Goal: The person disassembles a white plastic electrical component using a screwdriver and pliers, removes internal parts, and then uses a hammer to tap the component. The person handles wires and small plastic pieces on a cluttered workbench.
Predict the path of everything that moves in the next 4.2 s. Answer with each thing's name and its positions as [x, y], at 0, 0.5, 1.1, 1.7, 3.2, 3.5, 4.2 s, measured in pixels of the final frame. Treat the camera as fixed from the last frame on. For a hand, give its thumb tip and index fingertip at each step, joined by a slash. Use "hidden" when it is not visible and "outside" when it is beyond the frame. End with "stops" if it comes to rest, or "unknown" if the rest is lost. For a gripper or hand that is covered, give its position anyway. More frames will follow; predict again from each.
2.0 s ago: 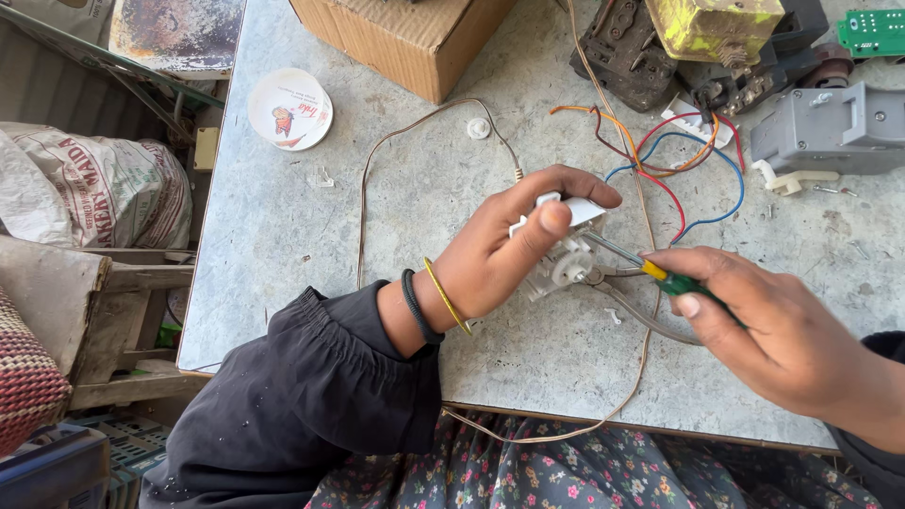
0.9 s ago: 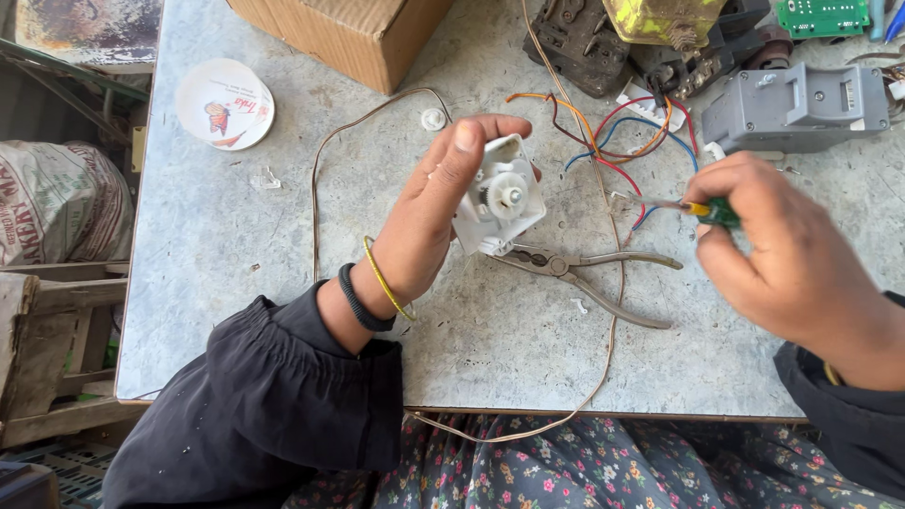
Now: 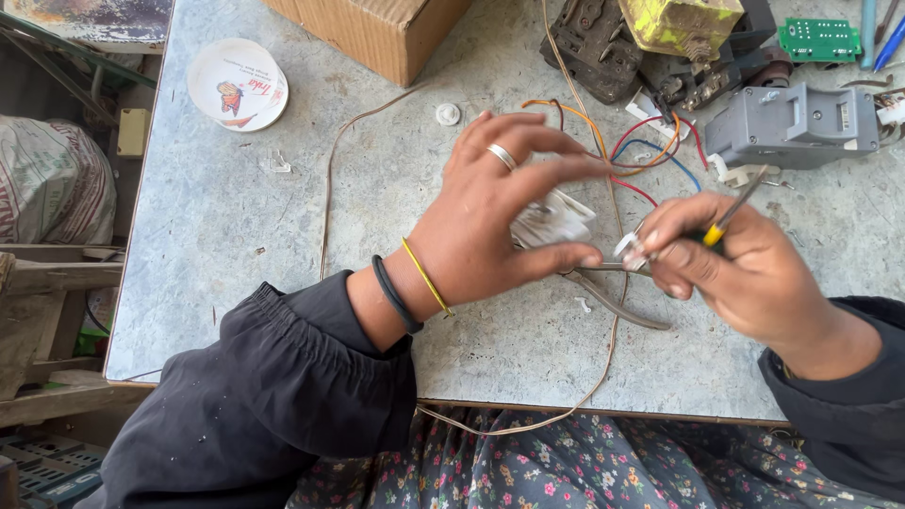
green and yellow screwdriver: [717, 232] [686, 257] [744, 220] outside hidden hidden [734, 206]
white gear with metal pin: [632, 252] [610, 269] [605, 247] [551, 201] [499, 108] [489, 102] hidden
left hand: [596, 266]/[604, 173] [602, 292]/[599, 264] [599, 272]/[601, 246] [561, 219]/[553, 196] [493, 126]/[513, 102] [461, 117]/[507, 99] [262, 116]/[255, 117]
right hand: [678, 253]/[664, 249] [633, 283]/[633, 256] [697, 233]/[684, 231] outside unknown

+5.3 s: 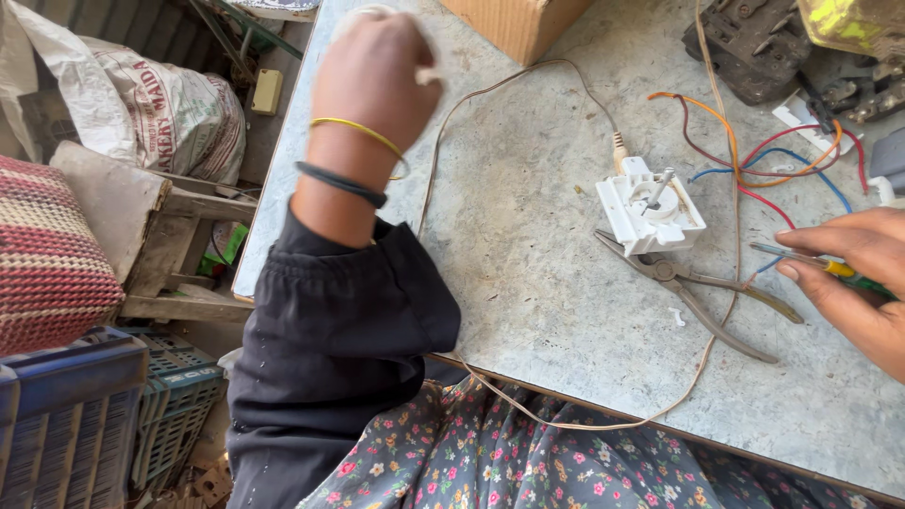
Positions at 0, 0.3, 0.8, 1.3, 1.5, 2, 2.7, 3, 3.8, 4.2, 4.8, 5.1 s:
white plastic timer housing: [649, 209] [649, 209] [673, 219] [684, 240] [682, 240] [692, 286] [676, 292] [686, 311] [731, 279] [718, 276] [688, 257] [686, 259]
green and yellow screwdriver: [837, 267] [810, 266] [769, 248] [811, 295] [846, 318] [809, 304] [794, 306] [811, 295] [829, 235] [815, 254] [843, 330] [802, 318]
small white plastic gear: [426, 75] [398, 105] stops
left hand: [437, 77]/[427, 63] [562, 153]/[557, 83] [640, 257]/[728, 152] [667, 275]/[748, 177] [666, 280]/[761, 179] [681, 332]/[760, 222] [710, 310]/[742, 227] [716, 299]/[735, 260] [701, 247]/[714, 230] [709, 275]/[725, 194] [712, 302]/[729, 215] [714, 309]/[731, 218]
right hand: [782, 273]/[785, 239] [768, 273]/[773, 236] [782, 291]/[771, 224] [791, 320]/[797, 261] [780, 324]/[809, 273] [773, 317]/[787, 291] [758, 319]/[783, 278] [768, 310]/[790, 269] [849, 248]/[802, 215] [799, 284]/[784, 216] [757, 307]/[771, 286] [745, 293]/[760, 273]

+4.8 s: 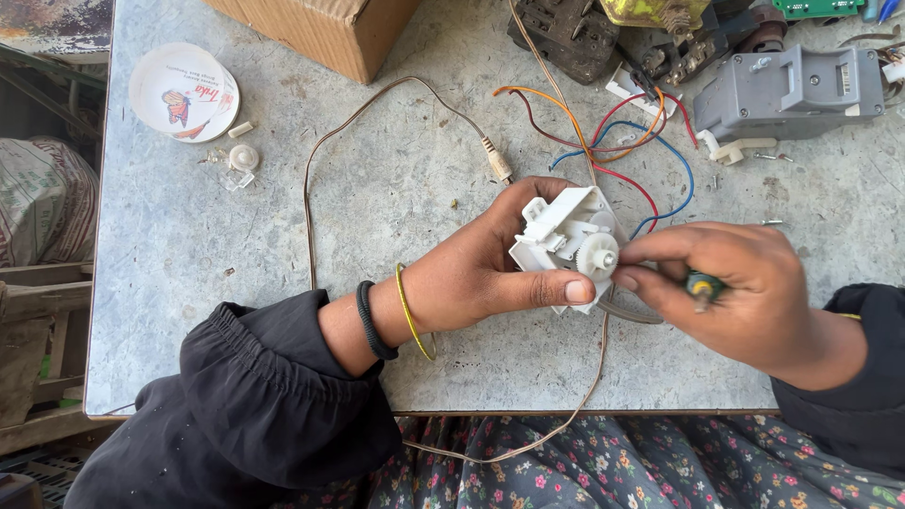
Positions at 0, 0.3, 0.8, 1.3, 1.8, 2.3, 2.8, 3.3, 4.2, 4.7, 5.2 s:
white plastic timer housing: [568, 245] [568, 247] [545, 232] [520, 216] [467, 176] [462, 182] [472, 210] [463, 198] [456, 202] [482, 211] [482, 214]
green and yellow screwdriver: [703, 288] [670, 283] [650, 252] [617, 255] [555, 234] [559, 231] [555, 252] [552, 243] [566, 255] [550, 251] [568, 237]
left hand: [579, 299]/[583, 204] [583, 305]/[586, 206] [538, 210]/[563, 198] [501, 171]/[539, 159] [405, 130]/[487, 121] [365, 130]/[477, 106] [442, 147]/[494, 139] [387, 120]/[473, 128] [388, 192]/[467, 125] [404, 190]/[487, 117] [414, 212]/[486, 122]
right hand: [632, 282]/[637, 260] [620, 271]/[626, 249] [622, 290]/[625, 215] [622, 288]/[605, 235] [553, 270]/[556, 218] [557, 268]/[555, 218] [560, 284]/[544, 233] [551, 283]/[542, 231] [565, 291]/[554, 236] [555, 284]/[564, 225] [564, 259]/[593, 223]

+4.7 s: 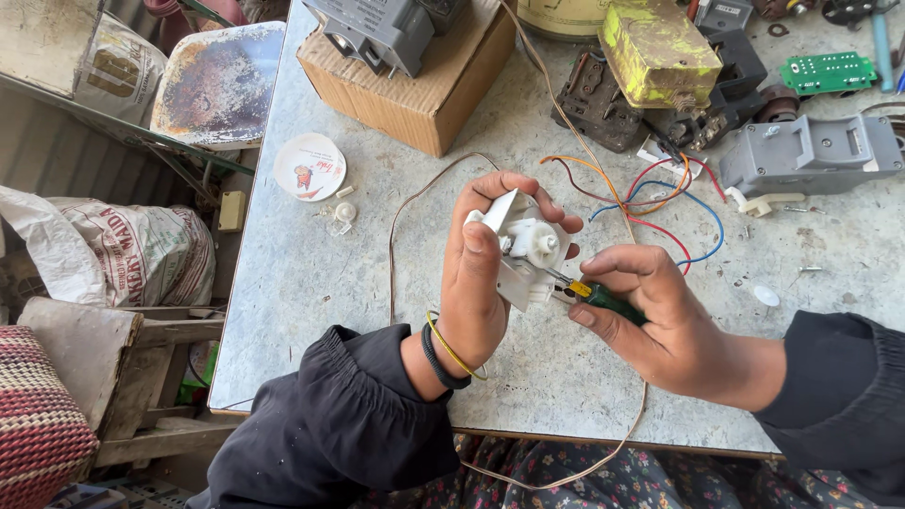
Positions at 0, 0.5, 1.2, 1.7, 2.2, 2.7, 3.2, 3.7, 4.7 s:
white plastic timer housing: [523, 249] [523, 250] [558, 277] [561, 285] [569, 269] [556, 267] [527, 228] [537, 226] hidden
green and yellow screwdriver: [581, 290] [595, 278] [626, 273] [654, 270] [628, 340] [658, 339] [721, 213] [787, 175] [729, 175]
white plastic lever piece: hidden hidden hidden hidden hidden [600, 278] [641, 213] [732, 190] [701, 161]
left hand: [471, 230]/[528, 186] [476, 244]/[527, 190] [560, 325]/[598, 217] [568, 331]/[602, 248] [571, 311]/[593, 223] [569, 302]/[578, 204] [550, 271]/[545, 191] [558, 269]/[548, 195] [328, 127]/[317, 136]
right hand: [587, 318]/[592, 268] [594, 297]/[613, 264] [649, 293]/[639, 261] [686, 291]/[661, 260] [606, 308]/[581, 293] [633, 294]/[617, 283] [659, 216]/[668, 206] [755, 178]/[753, 162] [700, 183]/[707, 163]

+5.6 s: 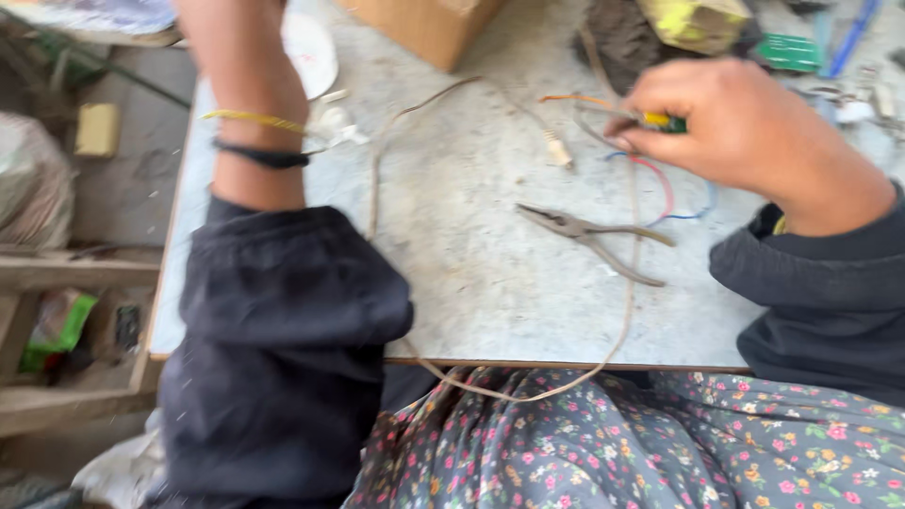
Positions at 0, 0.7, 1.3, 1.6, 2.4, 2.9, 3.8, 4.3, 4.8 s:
white plastic timer housing: hidden outside outside outside outside [554, 99] outside outside [588, 159]
green and yellow screwdriver: [656, 120] [712, 149] [720, 123] [713, 147] [736, 218] [738, 212] [443, 123] [541, 108] [676, 216]
bundle of colored wires: [643, 163] [643, 163] [653, 149] [660, 149] [654, 144] stops
grey plastic casing: [867, 94] [867, 94] [857, 113] [836, 112] [788, 133] stops
white plastic lever piece: hidden hidden hidden hidden [710, 215] [713, 206] [410, 146] [395, 125] [381, 105]
left hand: outside outside outside outside outside [564, 158]/[583, 58] unknown
right hand: [629, 151]/[628, 131] [704, 156]/[714, 138] [732, 148]/[721, 150] [720, 160]/[722, 149] [714, 224]/[724, 200] [715, 223]/[729, 189] [422, 154]/[423, 144] [536, 142]/[511, 83] [692, 243]/[677, 189]

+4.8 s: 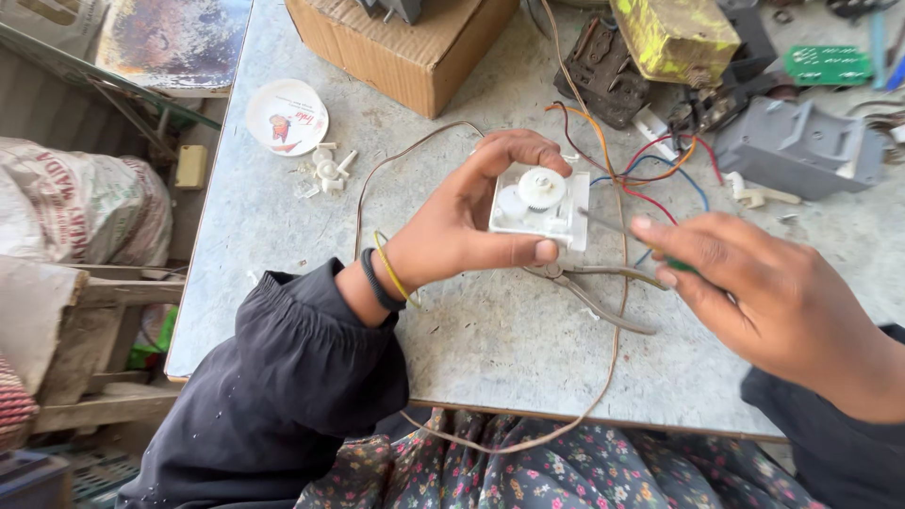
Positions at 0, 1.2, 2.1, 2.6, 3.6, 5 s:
white plastic timer housing: [540, 202] [557, 210] [525, 165] [550, 202] [554, 209] [595, 257]
green and yellow screwdriver: [659, 252] [786, 279] stops
metal needle-nose pliers: [568, 279] [594, 291] [692, 235] [617, 241] [599, 256] [651, 277]
left hand: [549, 258]/[555, 176] [581, 278]/[577, 155] [558, 218]/[529, 108] [581, 263]/[564, 145] [585, 269]/[575, 154] [598, 330]/[624, 208]
right hand: [681, 281]/[649, 226] [613, 297]/[602, 264] [707, 246]/[712, 212] [660, 270]/[645, 227] [636, 289]/[629, 266] [622, 311]/[633, 246]

